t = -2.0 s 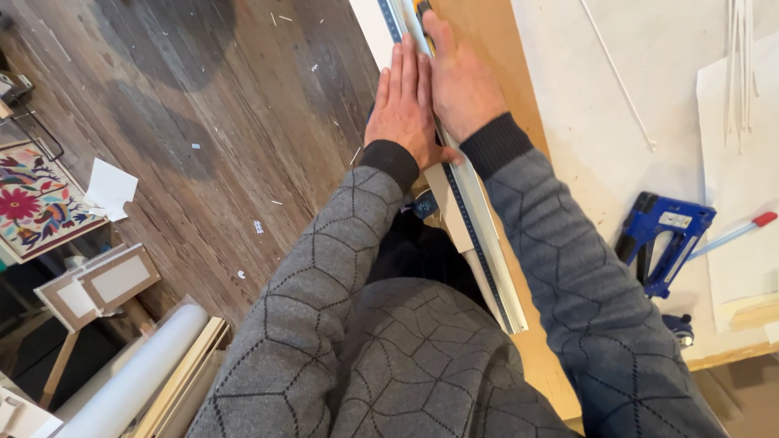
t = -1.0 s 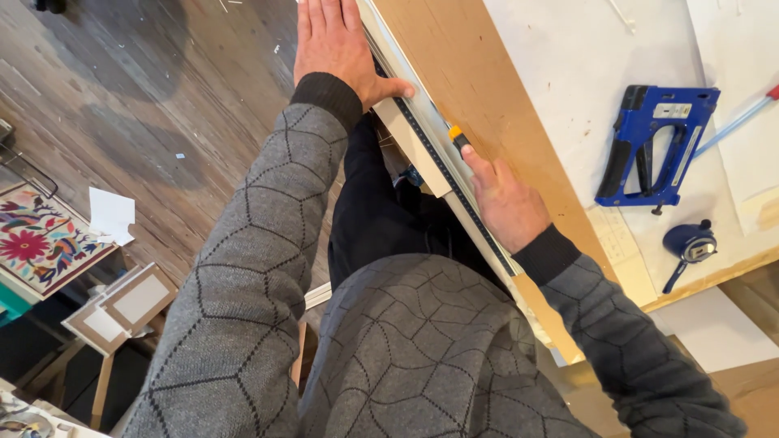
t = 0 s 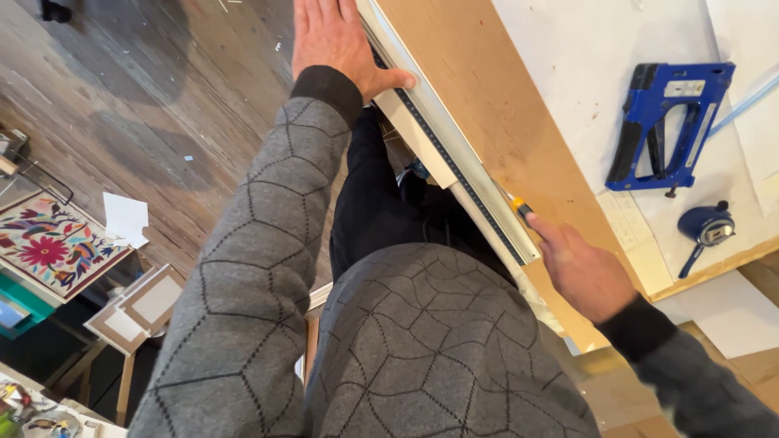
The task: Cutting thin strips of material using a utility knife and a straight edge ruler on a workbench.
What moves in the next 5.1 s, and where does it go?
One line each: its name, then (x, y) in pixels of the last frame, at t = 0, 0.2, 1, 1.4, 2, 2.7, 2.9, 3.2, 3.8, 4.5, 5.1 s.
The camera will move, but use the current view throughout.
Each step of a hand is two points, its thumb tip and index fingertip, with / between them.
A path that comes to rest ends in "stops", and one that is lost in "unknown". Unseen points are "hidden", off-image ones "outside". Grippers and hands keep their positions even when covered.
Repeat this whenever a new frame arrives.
yellow and black utility knife: (525, 213) (517, 166) outside outside outside (497, 184) (509, 202) (545, 226) outside outside (407, 40)
metal straight edge ruler: (411, 95) (406, 87) (391, 72) (392, 71) (390, 73) (412, 95) (413, 98) (412, 93) (397, 73) stops
right hand: (540, 250)/(535, 217) (523, 201)/(527, 162) outside outside (389, 44)/outside (508, 222)/(503, 191) (521, 241)/(516, 211) (551, 254)/(550, 222) outside outside (428, 93)/(422, 55)

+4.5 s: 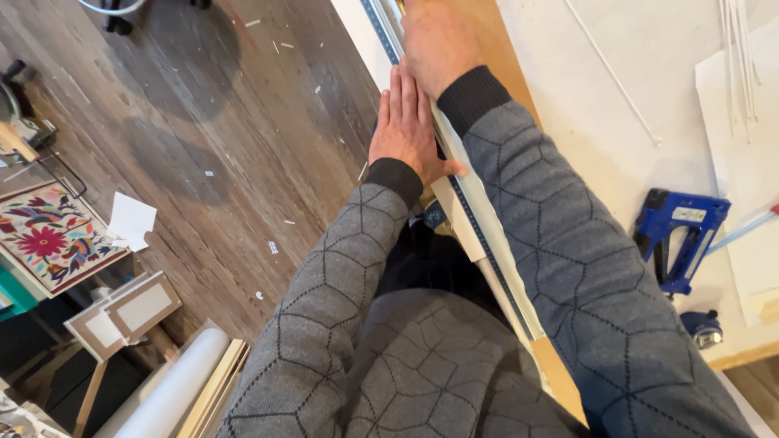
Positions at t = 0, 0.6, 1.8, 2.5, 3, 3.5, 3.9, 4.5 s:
yellow and black utility knife: (456, 94) (474, 141) (574, 313) hidden hidden (478, 154) (523, 251) (540, 285)
metal straight edge ruler: (452, 158) (456, 159) (462, 175) (457, 156) (453, 158) (456, 166) (460, 178) (458, 174)
right hand: (407, 28)/(410, 15) (479, 181)/(480, 150) (565, 333)/(571, 303) (413, 23)/(422, 18) (413, 36)/(415, 25) (484, 193)/(484, 161) (523, 281)/(522, 252) (539, 318)/(536, 286)

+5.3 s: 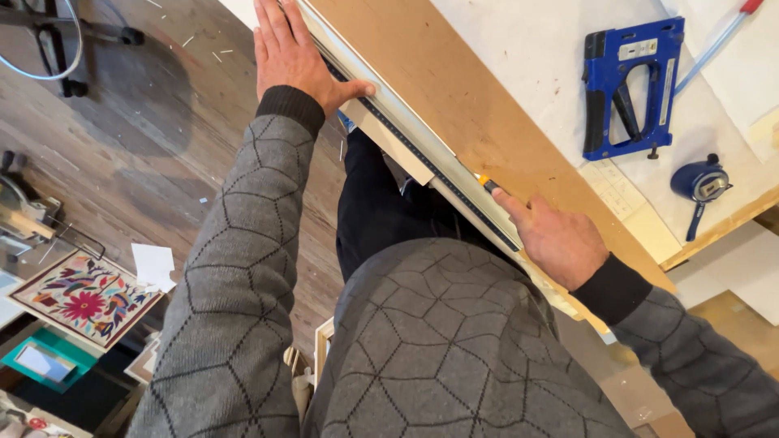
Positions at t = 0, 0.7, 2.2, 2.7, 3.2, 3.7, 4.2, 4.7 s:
yellow and black utility knife: (491, 186) (457, 150) (527, 191) (599, 220) stops
metal straight edge ruler: (374, 103) (378, 106) (370, 103) (358, 84) (349, 64) (353, 64) (365, 81) (395, 116)
long white mat board: (355, 112) (356, 117) (348, 112) (304, 65) (315, 66) (318, 68) (333, 91) (355, 114)
thin white strip: hidden (389, 63) (389, 63) (389, 63) outside outside outside hidden
left hand: (375, 92)/outside (378, 93)/(281, 0) (374, 89)/outside (369, 90)/outside (343, 96)/(307, 6) (315, 78)/(318, 16) (294, 72)/(302, 7) (276, 59)/outside
right hand: (528, 229)/(500, 194) (470, 185)/(465, 151) (529, 217)/(543, 182) (501, 152)/(518, 139) (479, 74)/(488, 69) (550, 54)/(558, 58) (517, 88)/(527, 90) (458, 227)/(492, 203)

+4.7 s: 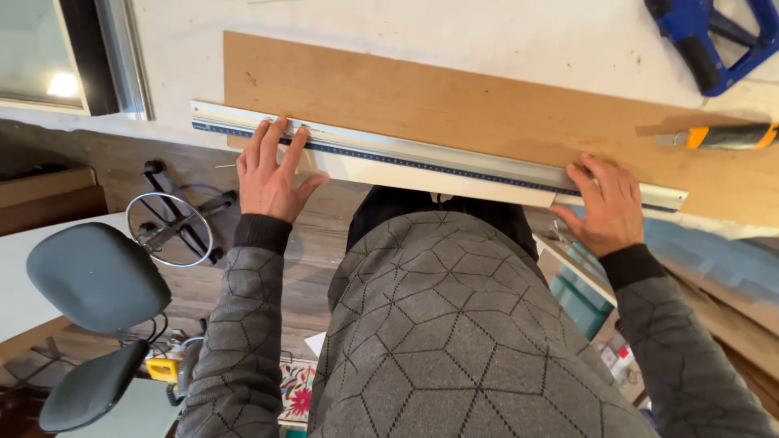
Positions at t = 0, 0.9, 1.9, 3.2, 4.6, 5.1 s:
left hand: (326, 177)/(305, 132) (310, 172)/(298, 137) (268, 153)/(250, 124) (267, 152)/(257, 130) (253, 157)/(249, 137) (252, 158)/(249, 138)
right hand: (554, 211)/(573, 170) (564, 199)/(576, 171) stops

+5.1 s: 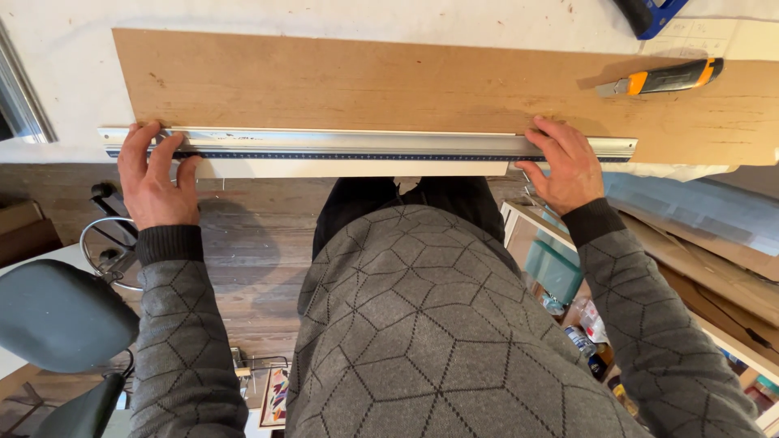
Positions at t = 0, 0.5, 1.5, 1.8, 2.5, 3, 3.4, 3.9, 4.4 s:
yellow and black utility knife: (667, 79) (667, 79) (667, 79) (667, 79) (667, 79) (679, 63) (458, 51) (223, 122) (216, 124)
metal straight edge ruler: (369, 145) (396, 143) (391, 137) (374, 130) (384, 125) (384, 136) (375, 132) (371, 133) (365, 132)
long white mat board: (341, 168) (362, 168) (358, 161) (350, 155) (374, 149) (378, 159) (381, 154) stops
left hand: (190, 166)/(180, 146) (206, 161)/(192, 139) (299, 153)/(258, 126) (326, 141)/(266, 120) (347, 124)/(303, 134) (358, 131)/(291, 130) (383, 128)/(284, 127) stops
right hand: (520, 165)/(531, 135) (528, 170)/(542, 142) (537, 164)/(552, 138) (534, 160)/(546, 127) (564, 134)/(568, 104) (693, 75)/(699, 37) (483, 65)/(481, 43) (269, 115)/(231, 100) (267, 115)/(235, 104)

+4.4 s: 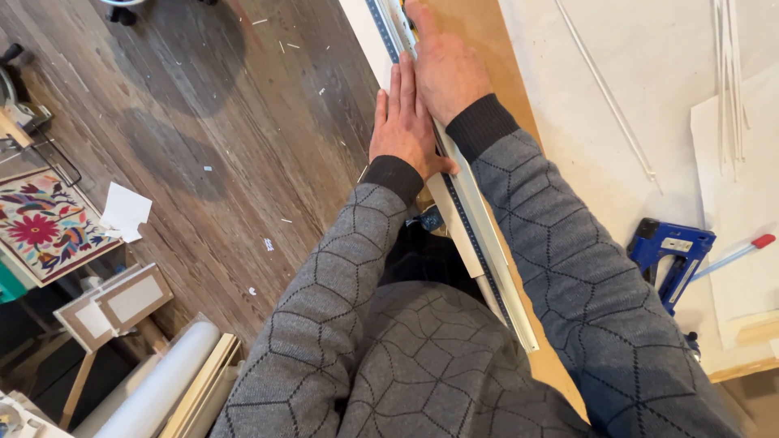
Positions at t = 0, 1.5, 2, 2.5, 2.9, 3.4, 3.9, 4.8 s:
yellow and black utility knife: (407, 12) (524, 273) (535, 305) (542, 323) (549, 288) (433, 58) (409, 29) (462, 141)
metal straight edge ruler: (447, 161) (460, 183) (459, 181) (459, 180) (455, 184) (454, 175) (450, 172) (453, 180)
right hand: (418, 50)/(415, 9) (524, 302)/(518, 270) (536, 334)/(531, 304) (546, 354)/(539, 321) (541, 312)/(551, 283) (435, 82)/(437, 42) (415, 55)/(415, 15) (462, 181)/(463, 132)

